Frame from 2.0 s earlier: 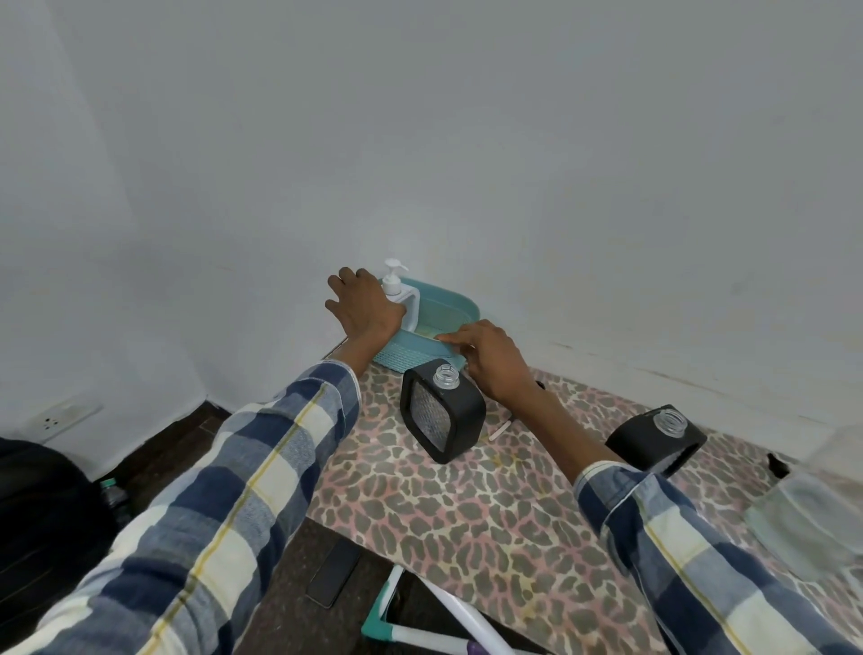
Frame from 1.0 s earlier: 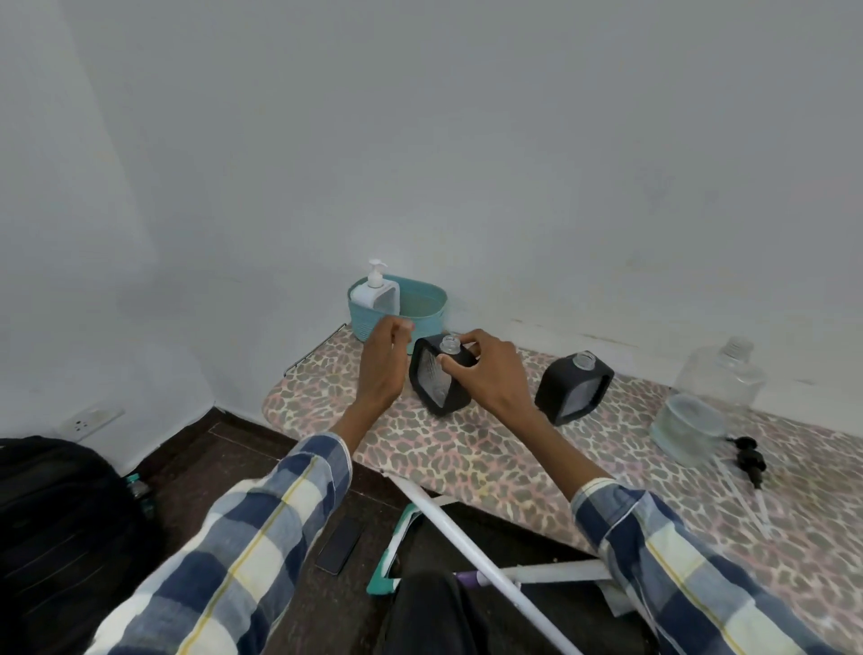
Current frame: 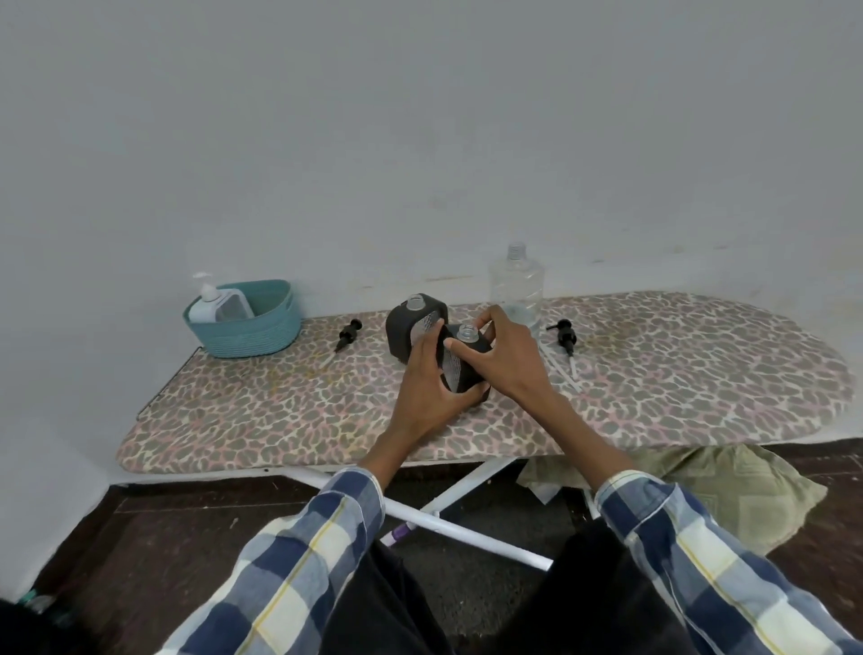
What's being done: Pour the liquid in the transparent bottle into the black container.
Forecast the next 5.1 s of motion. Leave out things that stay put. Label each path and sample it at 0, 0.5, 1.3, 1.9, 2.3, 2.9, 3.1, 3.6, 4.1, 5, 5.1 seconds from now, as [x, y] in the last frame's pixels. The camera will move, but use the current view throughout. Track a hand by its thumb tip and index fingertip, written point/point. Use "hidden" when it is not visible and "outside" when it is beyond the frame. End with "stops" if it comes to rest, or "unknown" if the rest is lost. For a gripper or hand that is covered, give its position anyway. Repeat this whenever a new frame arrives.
black square container: [465, 363] [450, 363] [443, 355] [415, 333] [404, 332] [405, 332] [405, 329] [409, 329] [419, 331] stops
black square container: [415, 327] [415, 327] [366, 313] stops
transparent plastic bottle: [516, 288] [516, 288] [516, 288] [516, 288] [516, 288] [508, 301] [487, 300] [461, 305] [473, 309] [483, 299] [483, 298]
left hand: [488, 383]/[442, 321] [416, 340]/[387, 317] [377, 322]/[350, 319] [431, 355]/[402, 317] [416, 350]/[376, 322] [414, 349]/[379, 328] [415, 341]/[375, 322] [418, 344]/[383, 319] [423, 350]/[393, 321] stops
right hand: [448, 339]/[479, 331] [429, 337]/[461, 330] [424, 331]/[453, 325] [395, 308]/[424, 306] [426, 293]/[440, 279] [483, 315]/[526, 292] [469, 323]/[497, 280] [470, 341]/[460, 285] [483, 341]/[468, 285] [499, 326]/[465, 276] [499, 324]/[464, 276]

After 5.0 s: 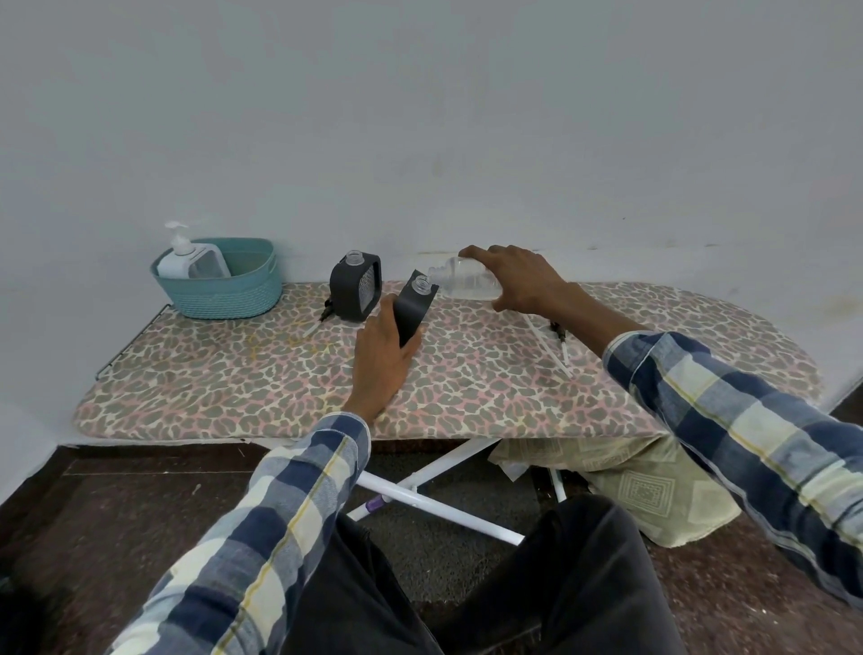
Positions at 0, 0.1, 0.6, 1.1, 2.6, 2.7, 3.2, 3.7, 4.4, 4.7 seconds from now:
left hand: [419, 328]/[394, 297] [420, 329]/[393, 297] [421, 329]/[393, 297] [421, 330]/[394, 298] [421, 329]/[395, 298] [421, 331]/[399, 301] [407, 318]/[388, 287] [391, 305]/[374, 271] [391, 305]/[382, 272] [390, 304]/[381, 271]
right hand: [496, 306]/[465, 251] [496, 305]/[465, 251] [499, 298]/[466, 247] [499, 294]/[465, 243] stops

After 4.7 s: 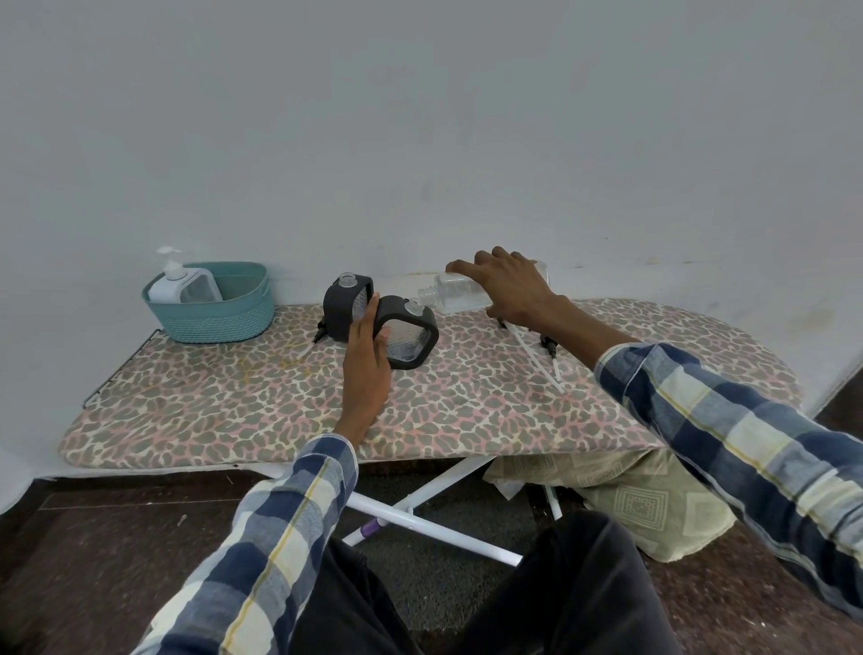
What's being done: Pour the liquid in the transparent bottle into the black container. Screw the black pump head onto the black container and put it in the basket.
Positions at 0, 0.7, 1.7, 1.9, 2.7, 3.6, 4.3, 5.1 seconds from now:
transparent plastic bottle: [480, 288] [480, 288] [480, 289] [479, 288] [477, 287] [479, 287] [457, 299] [485, 301]
left hand: [384, 325]/[374, 293] [385, 324]/[374, 293] [384, 325]/[375, 295] [385, 325]/[375, 294] [384, 324]/[374, 293] [385, 326]/[374, 293] [375, 331]/[358, 306] [389, 334]/[376, 318]
right hand: [491, 309]/[453, 263] [491, 307]/[453, 262] [497, 299]/[455, 262] [496, 298]/[454, 262] [500, 292]/[454, 263] [501, 285]/[453, 261] [467, 328]/[460, 275] [453, 325]/[490, 285]

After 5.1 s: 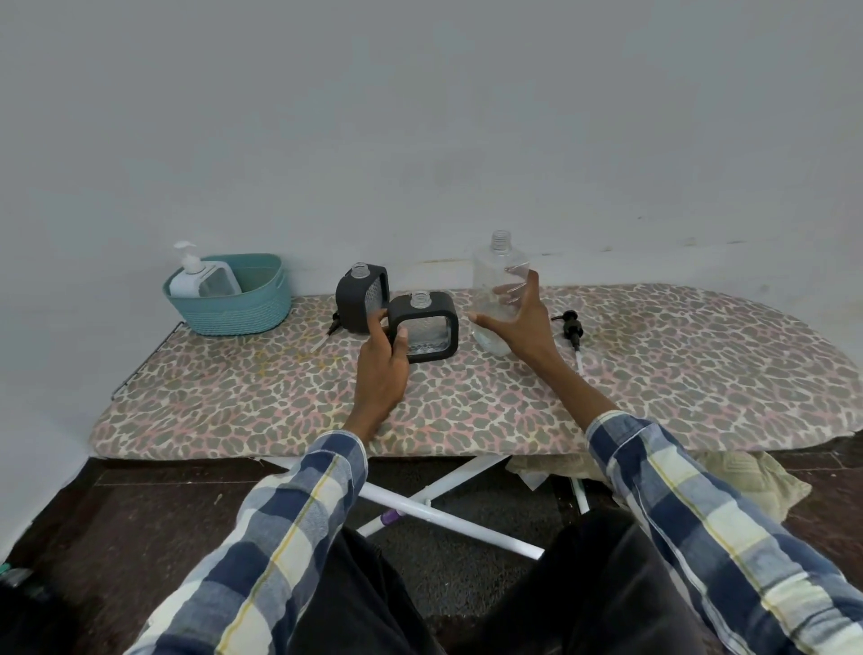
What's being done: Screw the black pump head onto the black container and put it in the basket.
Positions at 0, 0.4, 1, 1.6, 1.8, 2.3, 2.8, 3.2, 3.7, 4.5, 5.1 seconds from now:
black pump head with tube: [573, 331] [576, 326] [581, 319] [511, 273] [471, 263] [431, 237] [418, 274] [425, 292] stops
right hand: [468, 317]/[508, 273] [551, 285]/[541, 300] [569, 321]/[581, 314] [502, 274]/[522, 266] [466, 265]/[485, 256] [432, 241]/[451, 232] [425, 288]/[434, 254] [426, 290]/[431, 288] [427, 300]/[426, 290] stops

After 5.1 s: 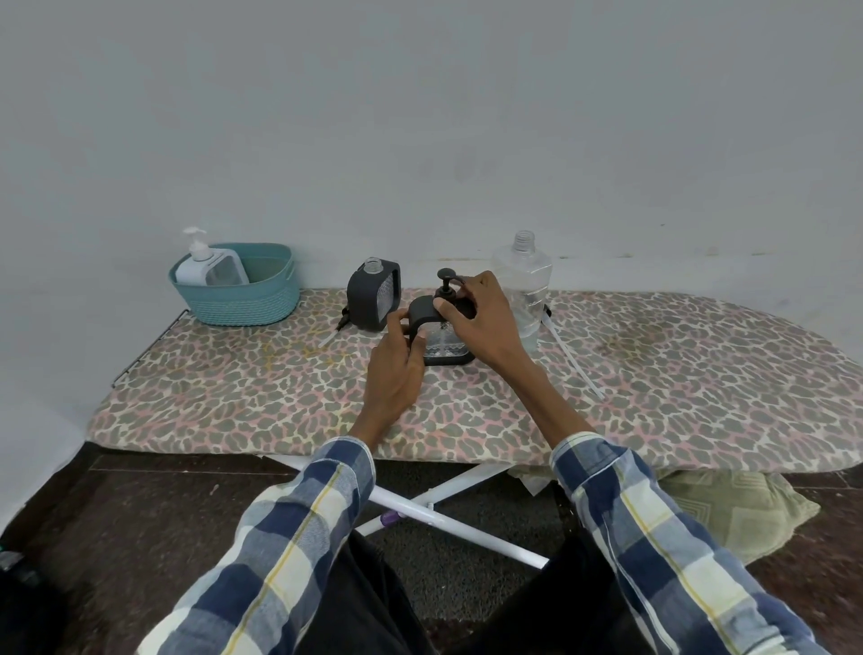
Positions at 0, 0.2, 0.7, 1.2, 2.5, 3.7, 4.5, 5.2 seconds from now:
black square container: [441, 332] [441, 332] [440, 334] [440, 334] [438, 335] [439, 339] [432, 334] [316, 313]
black pump head with tube: [446, 292] [447, 292] [443, 294] [444, 293] [446, 294] [444, 292] [437, 303] [306, 268]
left hand: [421, 328]/[410, 309] [421, 330]/[409, 311] [422, 333]/[411, 317] [420, 333]/[411, 320] [435, 335]/[410, 318] [440, 333]/[410, 308] [436, 334]/[398, 313] [330, 332]/[276, 307]
right hand: [439, 300]/[448, 289] [441, 301]/[450, 296] [435, 304]/[455, 300] [432, 302]/[444, 296] [435, 306]/[448, 298] [433, 298]/[428, 285] [461, 291]/[462, 265] [288, 324]/[332, 266]

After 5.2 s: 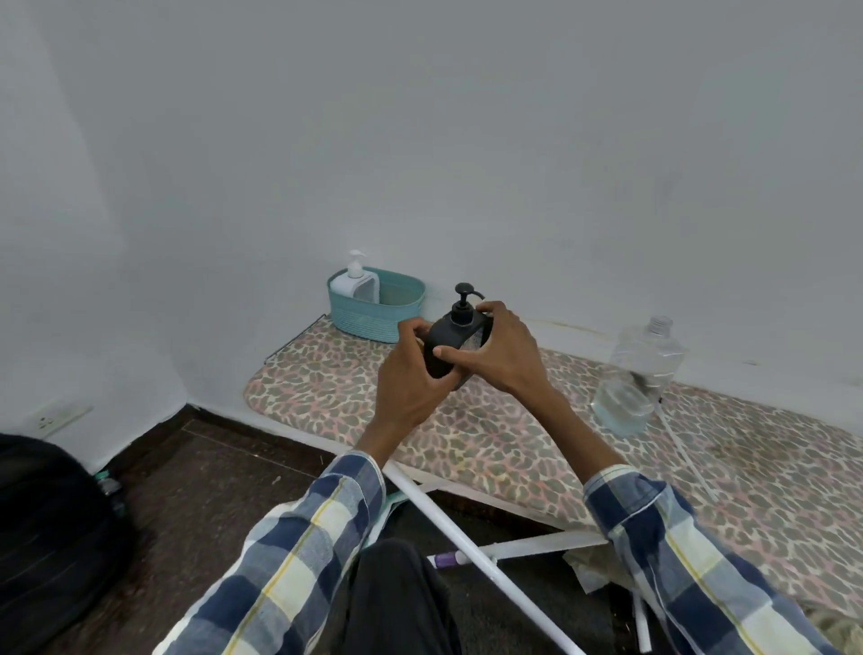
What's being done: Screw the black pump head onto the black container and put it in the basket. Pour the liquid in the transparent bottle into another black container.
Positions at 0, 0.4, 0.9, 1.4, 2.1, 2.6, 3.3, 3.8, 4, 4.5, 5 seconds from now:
black square container: [456, 344] [424, 296] [383, 281] [378, 291] stops
black square container: [488, 338] [488, 338] [488, 338] [488, 338] [488, 338] [488, 338] [488, 338] [486, 345] [502, 354] [529, 366] [526, 367]
black pump head with tube: [462, 305] [440, 257] [389, 247] [381, 273] [375, 271] stops
left hand: [467, 363]/[427, 331] [350, 311]/[339, 295] [345, 292]/[335, 274] [354, 295]/[333, 277] [351, 291]/[321, 275] [348, 289]/[337, 272] [431, 319]/[430, 304] [486, 362]/[462, 330] [519, 364]/[494, 341] [537, 378]/[515, 361] [534, 387]/[513, 362]
right hand: [437, 347]/[477, 308] [408, 292]/[445, 262] [366, 276]/[398, 251] [363, 303]/[392, 287] [379, 306]/[379, 301] [353, 298]/[368, 300] [467, 291]/[476, 290] [504, 322]/[501, 318] [514, 323]/[515, 322] [646, 319]/[674, 300] [609, 369]/[653, 354]

